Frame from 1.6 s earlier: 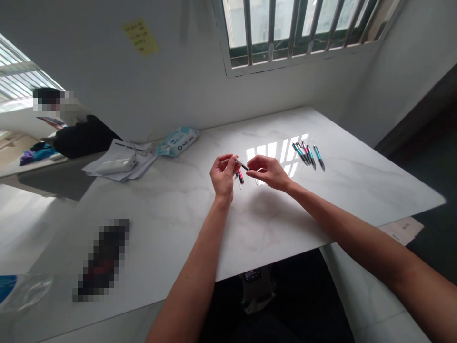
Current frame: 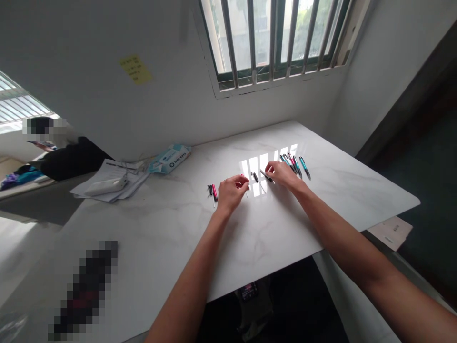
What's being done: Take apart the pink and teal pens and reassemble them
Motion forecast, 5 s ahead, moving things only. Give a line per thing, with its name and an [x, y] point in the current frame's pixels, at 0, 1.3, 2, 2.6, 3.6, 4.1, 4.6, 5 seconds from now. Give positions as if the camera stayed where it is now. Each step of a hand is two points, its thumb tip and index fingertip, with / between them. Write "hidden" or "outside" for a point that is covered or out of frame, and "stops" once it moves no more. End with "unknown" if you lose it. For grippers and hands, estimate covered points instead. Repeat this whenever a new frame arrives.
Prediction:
bunch of teal, pink and black pens: [296, 165] [296, 165] [282, 162] [231, 164] [226, 173] stops
teal pen: hidden hidden hidden hidden [238, 164] [238, 163] [231, 170] [229, 182]
left hand: [248, 183]/[250, 184] [229, 184]/[229, 184] [206, 186]/[208, 186] [206, 187]/[208, 188] [207, 188]/[209, 188] [207, 188]/[209, 188] [225, 185]/[218, 175] [229, 187]/[232, 181]
right hand: [267, 174]/[266, 174] [274, 162]/[281, 156] [288, 168]/[291, 162] [246, 161]/[242, 161] [256, 161]/[252, 161] [250, 160]/[250, 159] [237, 160]/[244, 169] [229, 179]/[236, 185]

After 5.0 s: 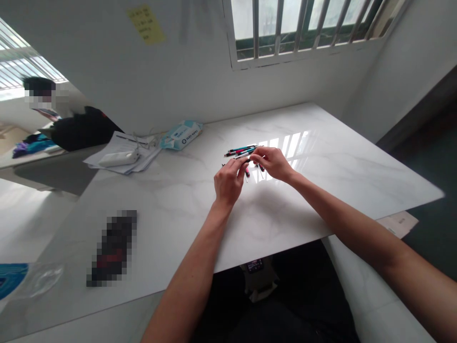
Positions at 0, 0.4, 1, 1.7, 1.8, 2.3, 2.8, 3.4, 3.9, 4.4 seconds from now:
teal pen: [245, 159] [245, 168] [246, 165] [236, 161] [236, 161] [239, 158] [237, 158] [236, 157] [237, 158] [248, 162]
black pen grip section: hidden hidden [252, 161] [239, 153] [239, 154] [241, 151] [239, 150] [239, 150] [240, 151] [252, 155]
left hand: [247, 163]/[248, 159] [252, 166]/[251, 162] [251, 161]/[254, 168] [241, 157]/[243, 155] [241, 158]/[244, 158] [244, 158]/[245, 159] [242, 157]/[243, 159] [241, 156]/[243, 158] [241, 158]/[244, 160] [252, 164]/[252, 168]
right hand: [248, 155]/[253, 162] [251, 159]/[252, 157] [257, 150]/[258, 145] [282, 149]/[277, 144] [282, 147]/[278, 142] [258, 149]/[258, 148] [276, 150]/[276, 150] [281, 146]/[279, 147] [282, 150]/[280, 149] [251, 161]/[270, 164]

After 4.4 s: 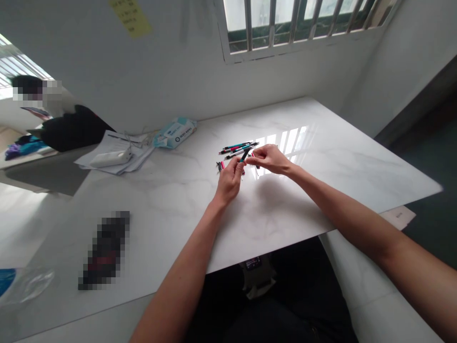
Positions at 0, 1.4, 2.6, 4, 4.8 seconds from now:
teal pen: [242, 160] [245, 168] [245, 168] [240, 166] [244, 174]
black pen grip section: [246, 153] [245, 153] [245, 147] [278, 144] [282, 150]
right hand: [245, 159]/[265, 162] [244, 161]/[238, 148] [245, 156]/[242, 142] [274, 146]/[270, 141] [244, 160]/[244, 161]

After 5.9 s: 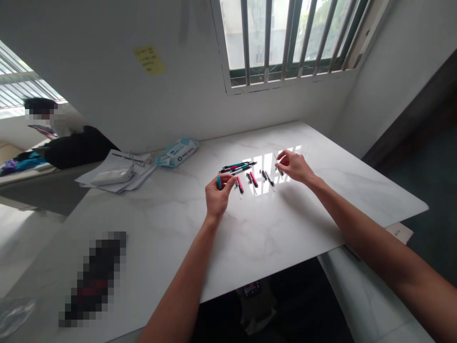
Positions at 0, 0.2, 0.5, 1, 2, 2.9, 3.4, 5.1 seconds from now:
teal pen: [220, 183] [221, 183] [220, 183] [220, 181] [219, 182] [238, 181] [272, 159] hidden
thin pen ink refill: [282, 168] [289, 176] hidden hidden hidden hidden hidden [288, 179]
left hand: [236, 177]/[233, 179] [238, 178]/[236, 180] [237, 179]/[234, 180] [236, 179]/[233, 179] [236, 179]/[233, 180] [252, 181]/[249, 179] [275, 168]/[273, 161] unknown
right hand: [276, 166]/[276, 163] [285, 168]/[285, 167] [285, 167]/[283, 168] [277, 173]/[274, 160] [286, 175]/[280, 166] [279, 169]/[280, 163] [289, 163]/[282, 162] [286, 169]/[281, 169]

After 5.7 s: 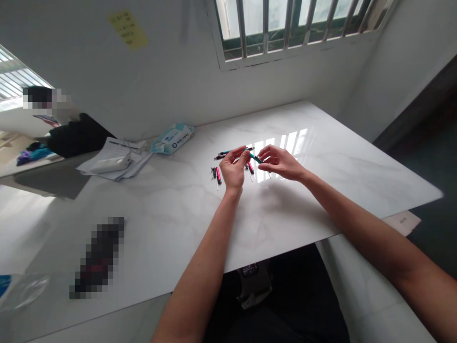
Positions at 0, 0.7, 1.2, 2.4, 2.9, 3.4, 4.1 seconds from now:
teal pen: [255, 158] [273, 141] [286, 153] [284, 156] stops
black and silver pen: [232, 157] [232, 157] [232, 157] [232, 157] [239, 152] [237, 153] [207, 151]
left hand: [251, 149]/[247, 147] [268, 159]/[264, 158] [267, 160]/[265, 161] [274, 159]/[277, 155] [240, 150]/[239, 150] [234, 155]/[235, 154] [212, 159]/[206, 157]
right hand: [258, 164]/[260, 158] [279, 136]/[280, 139] [289, 156]/[289, 155] [286, 155]/[282, 154] [283, 155]/[280, 155] [275, 161]/[276, 153] [277, 150]/[275, 151]

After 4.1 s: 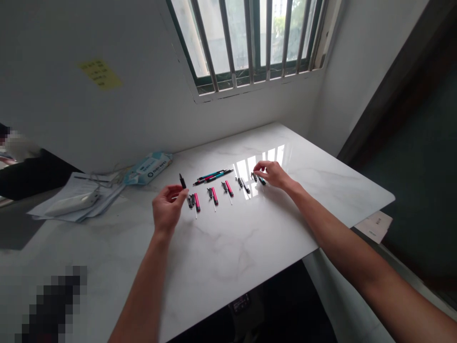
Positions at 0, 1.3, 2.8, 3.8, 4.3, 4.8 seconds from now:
black and silver pen: [182, 184] [182, 186] [211, 196] [206, 210] [231, 212] [258, 214]
left hand: [189, 189]/[184, 188] [189, 192]/[185, 190] [213, 195]/[217, 199] [217, 219]/[217, 220] unknown
right hand: [255, 173]/[253, 173] [257, 183]/[253, 180] [210, 185]/[226, 191] [250, 162]/[249, 159] [269, 168]/[267, 164] [264, 162]/[266, 161]

